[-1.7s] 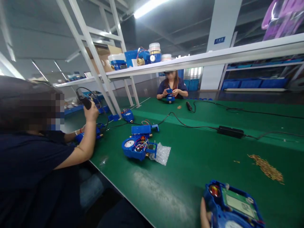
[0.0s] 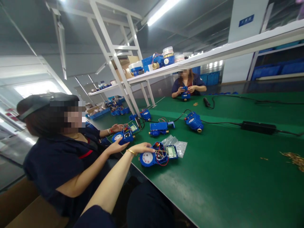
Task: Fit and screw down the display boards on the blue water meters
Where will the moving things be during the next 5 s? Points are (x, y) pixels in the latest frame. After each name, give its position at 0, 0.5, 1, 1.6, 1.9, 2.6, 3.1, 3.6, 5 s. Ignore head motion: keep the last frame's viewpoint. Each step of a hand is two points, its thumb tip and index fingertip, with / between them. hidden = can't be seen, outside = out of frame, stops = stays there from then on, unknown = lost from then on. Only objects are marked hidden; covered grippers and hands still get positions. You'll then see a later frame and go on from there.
blue water meter: (154, 156) (195, 191) (263, 215) (272, 219) (267, 210) (275, 212) (274, 210) stops
LCD display board in blue holder: (171, 151) (212, 166) (277, 170) (265, 163) (256, 161) (272, 165) (276, 167) (275, 168) (276, 171)
left hand: (154, 142)/(152, 144) (155, 136)/(159, 139) (236, 177)/(230, 184) (273, 169)/(257, 174) (259, 161)/(245, 169) (270, 166)/(252, 168) (269, 164)/(252, 165) (266, 162)/(253, 167) (266, 166)/(253, 168)

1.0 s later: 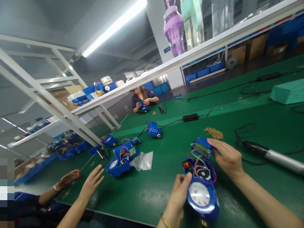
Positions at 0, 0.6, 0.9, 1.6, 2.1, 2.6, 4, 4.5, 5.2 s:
blue water meter: (202, 188) (201, 190) (198, 184) (198, 184) (197, 182) stops
LCD display board in blue holder: (202, 148) (192, 148) (188, 149) (194, 148) (196, 148) (196, 149) stops
left hand: (181, 170)/(183, 176) (191, 152)/(187, 160) (184, 151)/(182, 160) (186, 152)/(184, 158) (187, 151)/(184, 155) (186, 150)/(185, 156) (188, 152)/(186, 157) stops
right hand: (213, 147)/(206, 143) (202, 144)/(192, 140) (192, 155)/(189, 137) (197, 153)/(194, 139) (197, 152)/(193, 138) (197, 152)/(193, 138) (197, 153)/(193, 139) stops

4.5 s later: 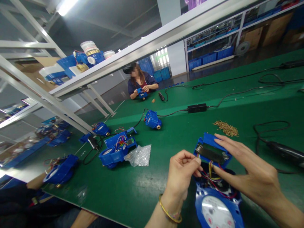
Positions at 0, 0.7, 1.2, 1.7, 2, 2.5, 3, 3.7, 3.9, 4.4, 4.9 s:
blue water meter: (218, 202) (217, 201) (218, 201) (218, 203) (219, 202) (220, 204) (218, 203) (220, 209) (216, 210) (210, 211) (212, 211)
LCD display board in blue holder: (212, 153) (212, 153) (212, 153) (212, 154) (210, 155) (210, 156) (211, 156) (210, 164) (204, 162) stops
left hand: (205, 158)/(198, 162) (204, 160)/(199, 163) (205, 160)/(198, 166) (207, 164)/(196, 168) (205, 163)/(197, 169) (198, 161)/(205, 177) (201, 160)/(201, 171) (211, 182)/(201, 152) (206, 178)/(194, 151) (200, 173)/(196, 157) (199, 173)/(199, 156)
right hand: (216, 159)/(216, 141) (216, 160)/(215, 141) (215, 159)/(214, 141) (215, 161)/(215, 142) (215, 161)/(213, 141) (214, 162)/(213, 143) (215, 164)/(209, 144) (223, 179)/(209, 143) (249, 170)/(245, 153) (209, 178)/(213, 175) (211, 176)/(217, 183)

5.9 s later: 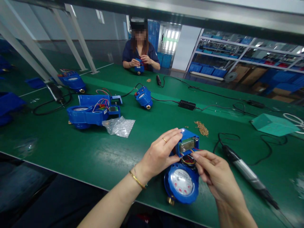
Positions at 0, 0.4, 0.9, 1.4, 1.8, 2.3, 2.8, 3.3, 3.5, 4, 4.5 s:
LCD display board in blue holder: (188, 144) (188, 144) (185, 144) (185, 146) (184, 145) (184, 146) (183, 145) (183, 145) (183, 145) (183, 146) (186, 151)
left hand: (181, 153)/(187, 136) (181, 153)/(186, 138) (181, 155)/(179, 135) (185, 158)/(180, 137) (184, 158)/(178, 141) (190, 161)/(184, 140) (192, 155)/(182, 140) (191, 155)/(183, 139) (191, 155)/(182, 139) (191, 158)/(182, 140) (193, 164)/(188, 140)
right hand: (192, 153)/(191, 158) (192, 153)/(195, 162) (189, 155)/(191, 163) (186, 154)/(188, 160) (184, 154)/(183, 163) (185, 155)/(184, 163) (184, 154)/(183, 163) (189, 156)/(186, 161) (187, 155)/(186, 160) (185, 156)/(185, 161) (205, 159)/(205, 170)

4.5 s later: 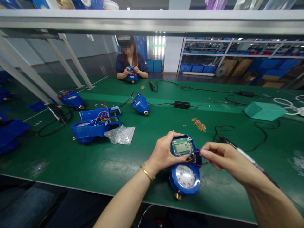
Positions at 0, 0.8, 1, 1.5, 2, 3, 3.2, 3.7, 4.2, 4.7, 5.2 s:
LCD display board in blue holder: (183, 147) (185, 149) (184, 148) (183, 145) (182, 145) (189, 152) (192, 154) stops
left hand: (191, 157)/(184, 137) (192, 159)/(188, 138) (193, 159)/(186, 138) (192, 155)/(183, 139) (192, 156)/(182, 139) (198, 165)/(194, 143) (199, 169)/(197, 145) (197, 163)/(193, 144) stops
right hand: (199, 150)/(202, 161) (198, 149)/(202, 152) (199, 151)/(204, 155) (195, 150)/(195, 152) (192, 161)/(190, 149) (196, 155)/(194, 162) (196, 156)/(195, 161) (196, 157)/(192, 159) (196, 158)/(191, 157) (197, 161)/(191, 158) (206, 160)/(200, 154)

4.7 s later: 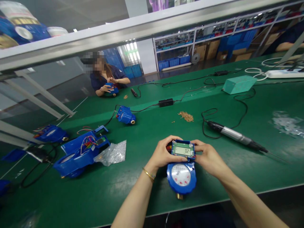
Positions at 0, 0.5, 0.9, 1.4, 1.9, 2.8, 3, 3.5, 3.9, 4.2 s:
blue water meter: (181, 172) (180, 173) (183, 174) (183, 174) (184, 175) (187, 175) stops
left hand: (190, 163)/(183, 142) (188, 161)/(182, 142) (190, 163)/(183, 143) (192, 162)/(184, 143) (185, 162)/(184, 143) (185, 161)/(183, 146) (185, 160)/(181, 147) (186, 161)/(183, 147) (179, 155)/(180, 148) (181, 157)/(182, 145)
right hand: (189, 157)/(184, 156) (195, 154)/(190, 149) (189, 160)/(188, 140) (188, 160)/(184, 141) (188, 159)/(184, 141) (189, 158)/(188, 138) (187, 157)/(188, 140) (188, 159)/(189, 141) (188, 160)/(189, 141) (187, 161)/(185, 144)

